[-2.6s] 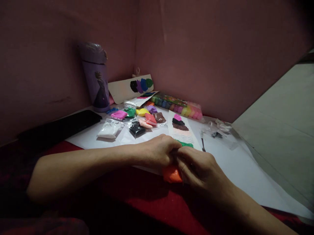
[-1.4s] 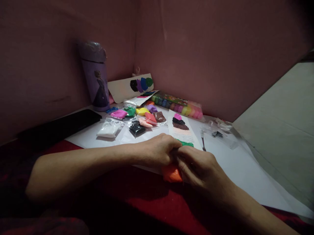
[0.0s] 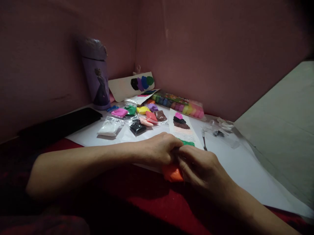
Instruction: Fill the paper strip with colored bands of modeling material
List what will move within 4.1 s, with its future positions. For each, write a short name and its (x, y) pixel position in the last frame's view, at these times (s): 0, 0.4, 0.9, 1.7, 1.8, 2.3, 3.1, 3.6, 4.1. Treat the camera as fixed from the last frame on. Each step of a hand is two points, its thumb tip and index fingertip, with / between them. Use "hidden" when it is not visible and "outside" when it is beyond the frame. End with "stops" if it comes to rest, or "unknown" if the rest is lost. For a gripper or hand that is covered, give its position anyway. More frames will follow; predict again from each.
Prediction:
small plastic bag of orange clay: (173, 171) (173, 171) (173, 171) (173, 171) (173, 171) (173, 172) (173, 172) (174, 170) (176, 157)
left hand: (173, 161)/(175, 161) (174, 161)/(176, 162) (173, 160)/(175, 161) (173, 159)/(176, 161) (173, 159)/(175, 161) (173, 161)/(176, 161) (173, 161)/(176, 162) (173, 159)/(174, 161) (179, 144)/(180, 146)
right hand: (183, 158)/(186, 170) (184, 159)/(186, 170) (184, 158)/(186, 170) (184, 159)/(187, 170) (183, 159)/(187, 170) (183, 159)/(186, 170) (183, 159)/(186, 170) (182, 159)/(182, 168) (187, 139)/(185, 145)

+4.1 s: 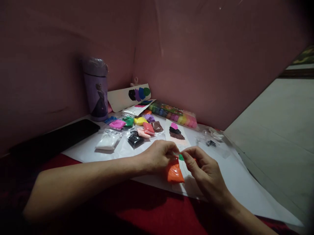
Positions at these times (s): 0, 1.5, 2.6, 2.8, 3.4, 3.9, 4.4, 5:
small plastic bag of orange clay: (174, 172) (171, 167) (171, 166) (170, 166) (170, 164) stops
small piece of orange clay: hidden hidden (186, 149) (188, 149) (202, 140) (201, 145) (204, 143) (209, 147)
left hand: (177, 158)/(177, 160) (173, 156)/(174, 154) (172, 155)/(174, 155) (172, 155)/(174, 154) (171, 154)/(173, 153) (170, 153)/(173, 152) stops
right hand: (184, 154)/(183, 160) (189, 146)/(187, 150) (189, 145)/(182, 143) (191, 145)/(186, 143) (202, 142)/(199, 135) (205, 139)/(199, 139) (205, 140)/(202, 139) (210, 140)/(205, 146)

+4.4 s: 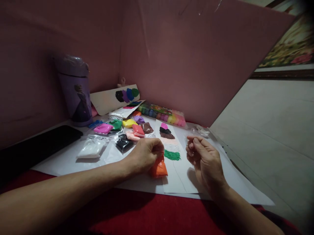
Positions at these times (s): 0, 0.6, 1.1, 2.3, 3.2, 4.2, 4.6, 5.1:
small piece of orange clay: (192, 142) (196, 146) (200, 149) (199, 152) stops
left hand: (157, 155)/(163, 154) (158, 155)/(163, 154) (158, 155)/(162, 155) (164, 150)/(163, 155) (162, 150)/(163, 154) (165, 152)/(161, 155) (167, 153)/(159, 155) (167, 150)/(161, 154)
right hand: (192, 138)/(190, 138) (196, 138)/(193, 144) (200, 135)/(197, 146) (199, 136)/(193, 147) stops

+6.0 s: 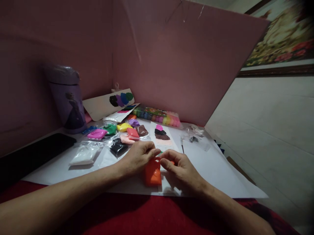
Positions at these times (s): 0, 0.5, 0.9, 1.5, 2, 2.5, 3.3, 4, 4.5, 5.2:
small plastic bag of orange clay: (153, 172) (158, 168) (161, 165) (163, 168) (163, 167) (162, 166) (167, 167) stops
small piece of orange clay: (172, 163) (175, 161) (177, 159) (177, 159) (178, 159) (178, 159) (181, 158) hidden hidden (183, 157)
left hand: (160, 149)/(151, 157) (158, 148)/(158, 152) (160, 151)/(159, 153) (161, 159)/(156, 158) (163, 159)/(159, 156) (161, 157)/(158, 156) (161, 161)/(161, 158) (161, 158)/(163, 156) (161, 154)/(160, 156) (163, 157)/(160, 153)
right hand: (161, 158)/(160, 162) (163, 157)/(164, 164) (165, 154)/(165, 160) (165, 156)/(165, 161) (167, 155)/(165, 159) (166, 155)/(165, 160) (168, 154)/(170, 160) (170, 152)/(170, 158) stops

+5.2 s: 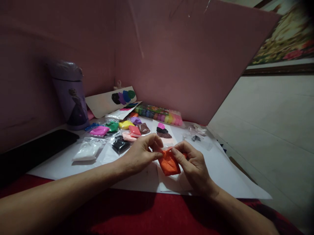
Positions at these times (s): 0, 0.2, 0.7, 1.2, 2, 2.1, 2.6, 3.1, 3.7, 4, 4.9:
small plastic bag of orange clay: (169, 163) (169, 163) (170, 161) (169, 159) (162, 162) (161, 163) (162, 155) (161, 155) (160, 156) (159, 156) (158, 158)
small piece of orange clay: (185, 155) (185, 155) (186, 155) (187, 154) (183, 162) (183, 162) (187, 160) (186, 162) (184, 163) (183, 164) hidden
left hand: (165, 155)/(162, 151) (167, 154)/(166, 153) (165, 154)/(163, 150) (164, 150)/(161, 151) (161, 152)/(162, 155) (162, 152)/(162, 155) (168, 161)/(167, 158) (171, 157)/(166, 160) (171, 156)/(167, 161) (172, 155)/(164, 161) (169, 153)/(160, 159)
right hand: (173, 150)/(173, 155) (173, 150)/(173, 155) (175, 149)/(174, 154) (176, 147)/(176, 146) (168, 159)/(168, 158) (167, 158)/(169, 159) (171, 151)/(175, 157) (171, 155)/(169, 151) (169, 158)/(163, 146) (169, 158)/(163, 144) (166, 158)/(160, 152)

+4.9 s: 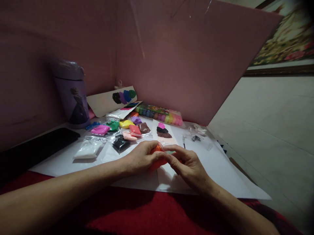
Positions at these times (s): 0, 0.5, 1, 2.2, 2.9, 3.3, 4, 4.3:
small plastic bag of orange clay: (158, 157) (159, 155) (160, 156) (159, 153) (160, 156) (165, 158) (167, 159) (167, 162)
left hand: (169, 152)/(159, 158) (168, 153)/(163, 156) (168, 155)/(161, 158) (166, 151)/(163, 153) (164, 140)/(163, 137) (161, 146)/(163, 148) (163, 149)/(161, 154) (164, 153)/(160, 152)
right hand: (165, 157)/(160, 151) (175, 150)/(167, 148) (170, 154)/(161, 149) (180, 146)/(171, 150) (169, 152)/(170, 158) (171, 151)/(170, 156) (171, 152)/(170, 156) (171, 153)/(170, 158)

